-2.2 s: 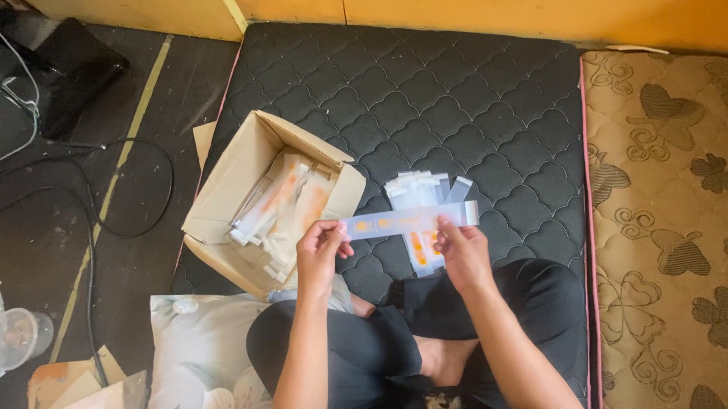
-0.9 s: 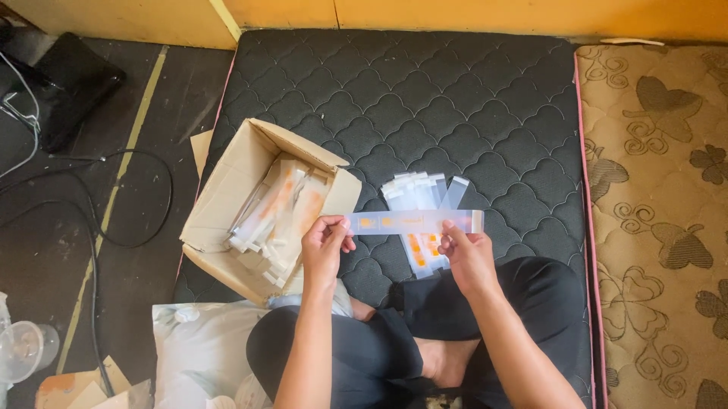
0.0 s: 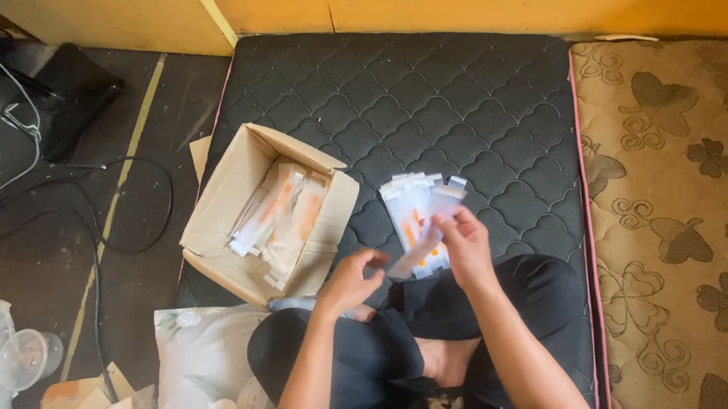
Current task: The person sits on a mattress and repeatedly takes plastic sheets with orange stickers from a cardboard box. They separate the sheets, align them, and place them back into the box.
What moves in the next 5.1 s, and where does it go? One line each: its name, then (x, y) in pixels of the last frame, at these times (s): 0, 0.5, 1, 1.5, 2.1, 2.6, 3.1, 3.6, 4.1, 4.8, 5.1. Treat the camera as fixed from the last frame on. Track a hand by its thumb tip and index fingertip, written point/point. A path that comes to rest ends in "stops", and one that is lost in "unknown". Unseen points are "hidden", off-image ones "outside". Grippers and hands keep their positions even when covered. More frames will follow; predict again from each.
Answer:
clear plastic sleeve with orange print: (430, 236) (399, 262) (381, 243) (382, 242) (383, 241) (384, 241) (384, 242) (380, 230) (401, 249) (387, 248) (384, 240)
left hand: (385, 273)/(387, 263) (383, 217)/(384, 220) (361, 202)/(362, 209) (364, 201)/(366, 206) (365, 200)/(366, 205) (367, 200)/(368, 205) (367, 200)/(368, 205) (350, 205)/(352, 204) (356, 250)/(351, 246) (343, 252)/(343, 254) (341, 249)/(341, 252)
right hand: (435, 217)/(435, 216) (395, 250)/(395, 243) (391, 297)/(392, 295) (391, 296)/(393, 294) (392, 294)/(394, 293) (393, 296)/(393, 294) (392, 296)/(393, 294) (413, 276)/(413, 272) (411, 257)/(409, 263) (423, 242)/(426, 239) (436, 238)/(439, 235)

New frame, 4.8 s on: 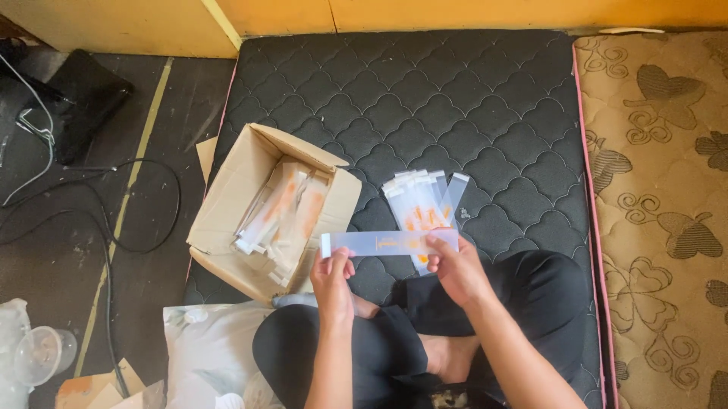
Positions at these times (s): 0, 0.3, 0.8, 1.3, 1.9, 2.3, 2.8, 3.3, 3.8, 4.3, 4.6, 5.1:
clear plastic sleeve with orange print: (389, 243) (386, 236) (387, 235) (386, 237) (380, 240) (383, 239) (422, 253) (393, 252) (390, 254) (384, 268) (390, 275) (370, 241)
left hand: (346, 248)/(345, 250) (344, 245)/(343, 248) (342, 242)/(343, 247) (340, 244)/(342, 251) (334, 247)/(335, 251) (336, 245)/(333, 244) (381, 277)/(386, 247) (377, 216)/(379, 221) (376, 193)/(376, 198) (371, 193)/(371, 195) (388, 218)/(388, 224) (361, 198)/(361, 200)
right hand: (425, 237)/(428, 234) (438, 233)/(441, 230) (441, 233)/(444, 230) (441, 235)/(441, 233) (430, 243)/(433, 238) (432, 242)/(435, 238) (434, 230)/(436, 223) (388, 244)/(392, 230) (398, 295)/(385, 291) (405, 343)/(407, 340) (401, 330)/(408, 325) (381, 285)/(375, 285)

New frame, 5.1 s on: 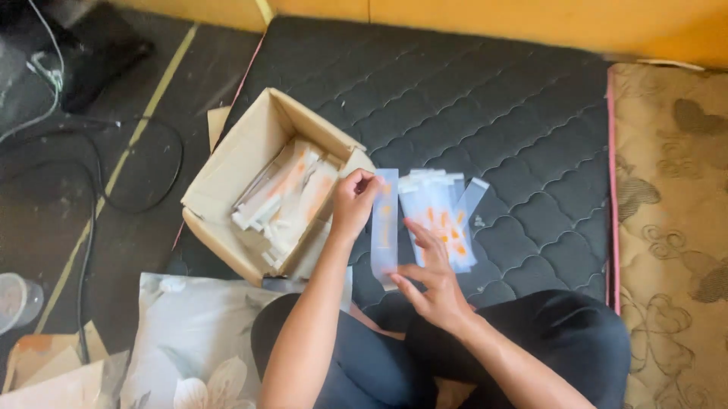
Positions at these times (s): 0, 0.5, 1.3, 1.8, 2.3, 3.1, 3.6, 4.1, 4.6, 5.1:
clear plastic sleeve with orange print: (384, 227) (385, 234) (423, 226) (402, 225) (385, 214) (386, 215) (403, 221) hidden hidden hidden
stack of plastic sleeves: (438, 220) (438, 220) (438, 220) (438, 220) (438, 220) (438, 220) (438, 220) (434, 222) (423, 221) (421, 223)
left hand: (380, 183)/(380, 185) (377, 178)/(375, 188) (407, 226)/(411, 219) (397, 192)/(397, 197) (377, 179)/(380, 183) (380, 180)/(381, 182) (392, 194)/(393, 192) (409, 228)/(397, 219) (414, 223)/(397, 211) (422, 221)/(396, 202)
right hand: (393, 274)/(386, 274) (395, 276)/(385, 278) (463, 230)/(423, 220) (416, 230)/(401, 223) (401, 264)/(386, 270) (399, 267)/(384, 271) (421, 261)/(408, 266) (432, 248)/(456, 259) (438, 220)/(450, 204) (427, 222)/(443, 209)

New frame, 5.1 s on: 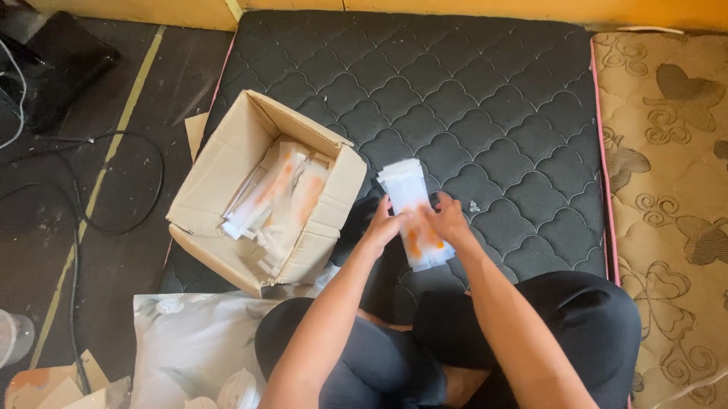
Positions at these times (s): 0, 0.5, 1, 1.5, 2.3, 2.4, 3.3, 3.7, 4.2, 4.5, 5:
clear plastic sleeve with orange dots: hidden hidden hidden hidden (315, 189) (316, 186) (414, 209) (435, 216) (416, 207) (410, 205) (408, 207)
left hand: (416, 213)/(388, 196) (428, 212)/(399, 198) (429, 202)/(393, 193) (327, 173)/(328, 165) (304, 218)/(301, 205) (296, 215)/(296, 204) (360, 216)/(360, 214) (405, 227)/(408, 226) (370, 215)/(372, 222) (359, 208)/(359, 215) (359, 210)/(359, 215)
right hand: (421, 212)/(436, 197) (409, 217)/(417, 208) (414, 210)/(430, 195) (367, 177)/(367, 149) (332, 213)/(330, 207) (334, 208)/(333, 204) (422, 199)/(405, 192) (414, 227)/(413, 225) (448, 202)/(454, 201) (463, 199)/(464, 197) (461, 199)/(461, 200)

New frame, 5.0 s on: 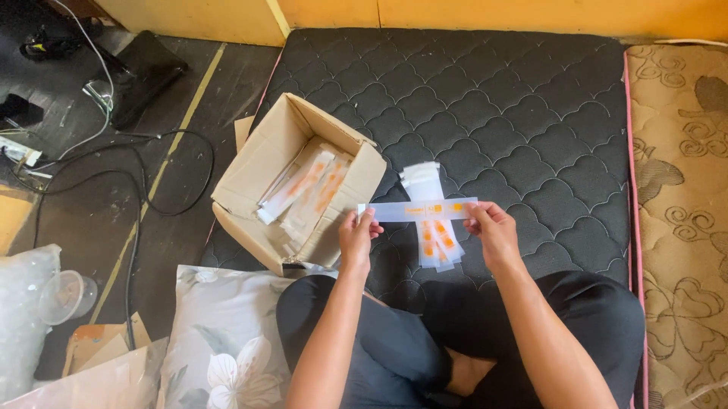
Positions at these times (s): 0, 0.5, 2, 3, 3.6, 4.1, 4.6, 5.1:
clear plastic sleeve with orange dots: (419, 210) (414, 209) (447, 223) (407, 230) (403, 233) (404, 233) (403, 232) (426, 208)
left hand: (372, 210)/(372, 215) (369, 210)/(369, 214) (421, 232)/(421, 221) (395, 188)/(394, 185) (391, 189)/(391, 187) (392, 188)/(392, 187) (391, 188)/(390, 187) (378, 199)/(372, 189)
right hand: (471, 206)/(471, 207) (468, 208)/(467, 207) (458, 212)/(462, 207) (417, 278)/(418, 272) (414, 282)/(412, 277) (416, 282)/(415, 276) (415, 281)/(415, 275) (472, 222)/(471, 218)

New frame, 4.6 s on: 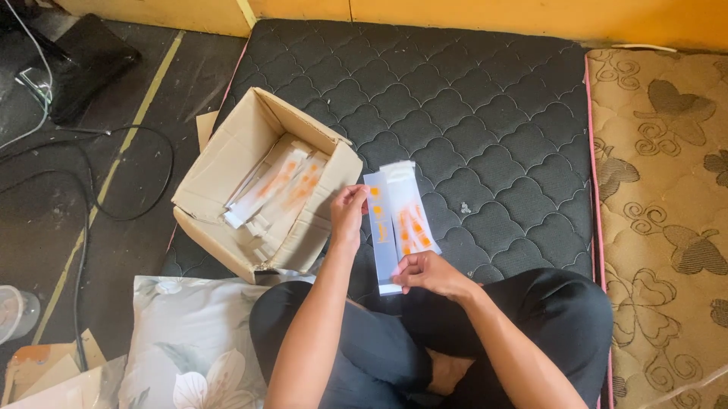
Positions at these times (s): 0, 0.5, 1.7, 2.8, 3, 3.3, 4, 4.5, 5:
clear plastic sleeve with orange dots: (382, 233) (404, 207) (419, 211) (417, 212) (417, 212) (418, 213) (421, 214) (424, 229) (402, 242)
left hand: (369, 188)/(368, 187) (356, 199)/(349, 189) (364, 221)/(368, 219) (361, 220)/(363, 219) (361, 221)/(363, 219) (361, 221)/(364, 220) (366, 229)/(369, 228) (409, 240)/(404, 224) (394, 218)/(392, 219)
right hand: (395, 283)/(395, 276) (450, 221)/(449, 217) (455, 209)/(457, 211) (453, 211)/(455, 212) (453, 212)/(455, 212) (454, 211)/(455, 212) (454, 209)/(456, 210) (431, 224)/(432, 215) (406, 250)/(410, 239)

